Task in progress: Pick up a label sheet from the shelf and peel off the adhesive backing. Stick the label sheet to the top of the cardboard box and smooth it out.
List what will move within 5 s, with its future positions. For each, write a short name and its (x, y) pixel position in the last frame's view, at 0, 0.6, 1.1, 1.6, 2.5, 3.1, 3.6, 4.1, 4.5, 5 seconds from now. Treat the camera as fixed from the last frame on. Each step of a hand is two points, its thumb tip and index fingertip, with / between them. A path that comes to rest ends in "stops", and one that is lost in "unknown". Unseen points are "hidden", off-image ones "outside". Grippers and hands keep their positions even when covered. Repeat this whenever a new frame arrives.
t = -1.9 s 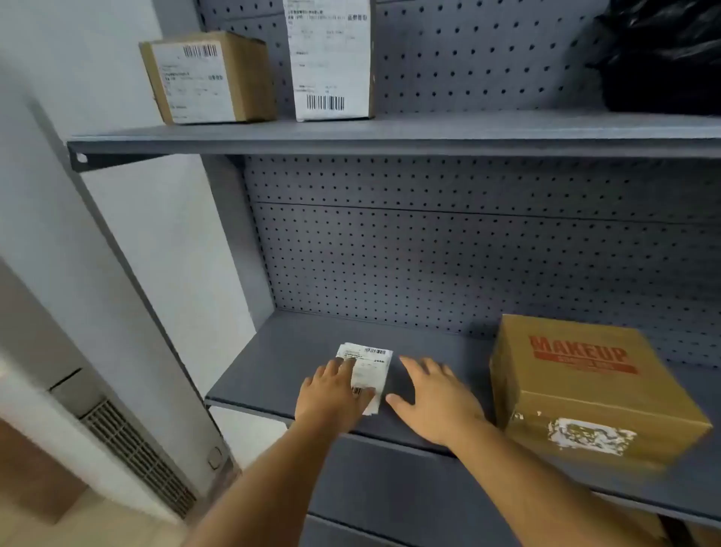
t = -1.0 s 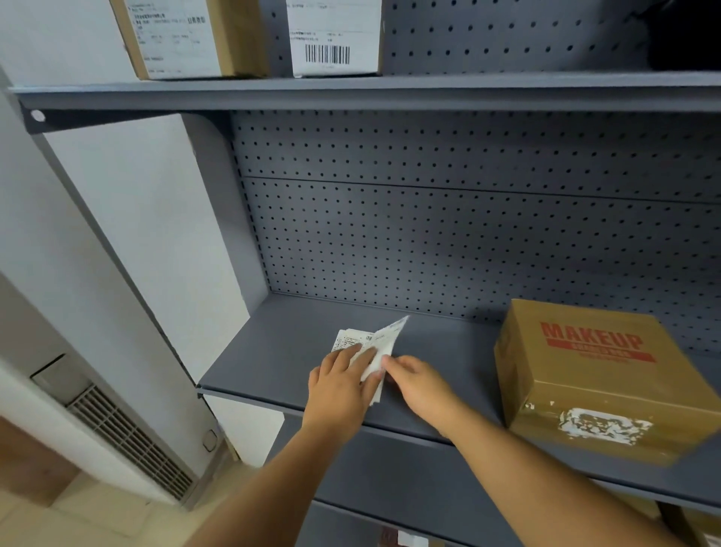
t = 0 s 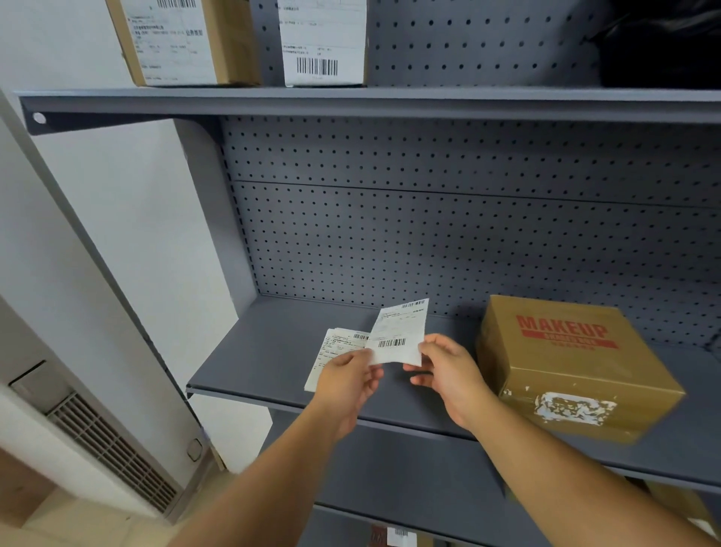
white printed shipping label: (398, 333) (417, 337) (420, 349) (403, 365) (395, 375) (402, 336) (452, 307) (470, 265) (469, 272) (466, 284)
translucent white label backing paper: hidden hidden hidden hidden hidden (367, 324) (395, 331) (387, 326) (374, 375) (405, 348)
left hand: (368, 353)/(376, 356) (391, 368)/(390, 375) (389, 373)/(393, 373) (390, 368)/(397, 370) (383, 365)/(395, 370) (363, 356)/(372, 362) (344, 359)/(356, 365) (342, 365)/(351, 369) (347, 366)/(353, 377) (414, 314)/(415, 326)
right hand: (423, 346)/(412, 343) (425, 354)/(420, 341) (427, 357)/(423, 346) (412, 364)/(423, 358) (393, 361)/(384, 365) (442, 312)/(430, 321) (492, 266)/(480, 278) (533, 228)/(517, 241) (531, 238)/(518, 244) (524, 258)/(510, 263)

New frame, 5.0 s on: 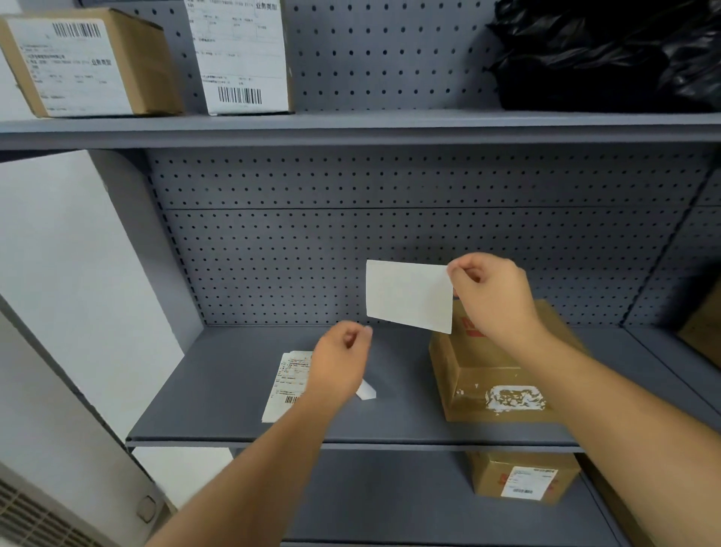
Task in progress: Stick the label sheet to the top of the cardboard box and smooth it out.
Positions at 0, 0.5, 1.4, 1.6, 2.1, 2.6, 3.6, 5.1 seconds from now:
white printed shipping label: (409, 294) (410, 303) (511, 307) (535, 292) (520, 319) (513, 325) stops
left hand: (365, 328)/(368, 340) (407, 307)/(412, 302) (489, 299)/(492, 297) (470, 291)/(469, 284) (461, 317)/(460, 307) (460, 316)/(462, 304) (466, 308)/(466, 289) (482, 322)/(475, 308)
right hand: (458, 265)/(446, 270) (415, 350)/(407, 341) (536, 298)/(533, 303) (557, 292)/(553, 295) (540, 318)/(535, 321) (531, 320)/(530, 325) (526, 307)/(522, 306) (534, 325)/(518, 315)

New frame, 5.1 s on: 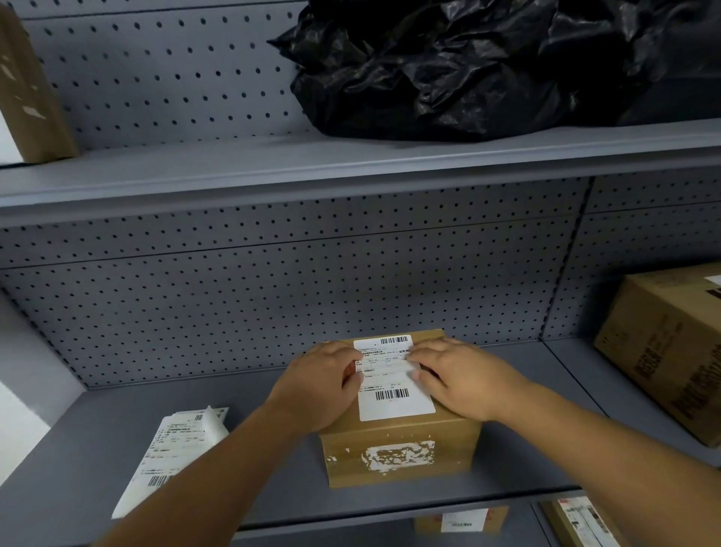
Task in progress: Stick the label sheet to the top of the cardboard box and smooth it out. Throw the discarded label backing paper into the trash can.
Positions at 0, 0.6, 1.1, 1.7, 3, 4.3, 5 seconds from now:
translucent white label backing paper: (215, 426) (215, 426) (215, 426) (215, 426) (215, 426) (199, 425) (97, 498)
left hand: (360, 369)/(360, 350) (380, 392)/(382, 367) (381, 410)/(390, 382) (357, 437)/(364, 403) (319, 405)/(311, 375) (95, 481)/(89, 450) (100, 489)/(110, 470)
right hand: (413, 369)/(406, 353) (407, 392)/(397, 373) (408, 410)/(394, 390) (445, 416)/(426, 394) (358, 402)/(346, 372) (223, 434)/(213, 432) (95, 487)/(109, 473)

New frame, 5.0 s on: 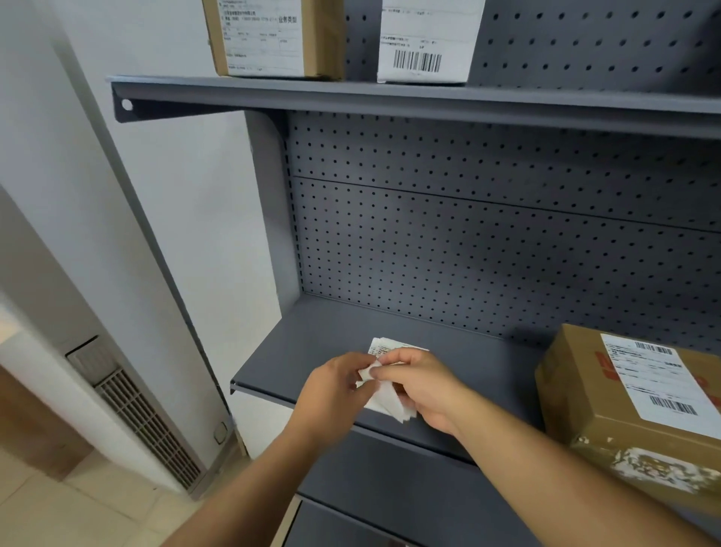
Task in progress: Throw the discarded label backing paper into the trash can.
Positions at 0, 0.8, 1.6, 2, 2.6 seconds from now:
translucent white label backing paper: (380, 383) (304, 424) outside outside outside
left hand: (376, 377)/(382, 365) (302, 434)/(294, 435) outside outside outside
right hand: (370, 374)/(372, 367) (309, 417)/(303, 423) outside outside outside

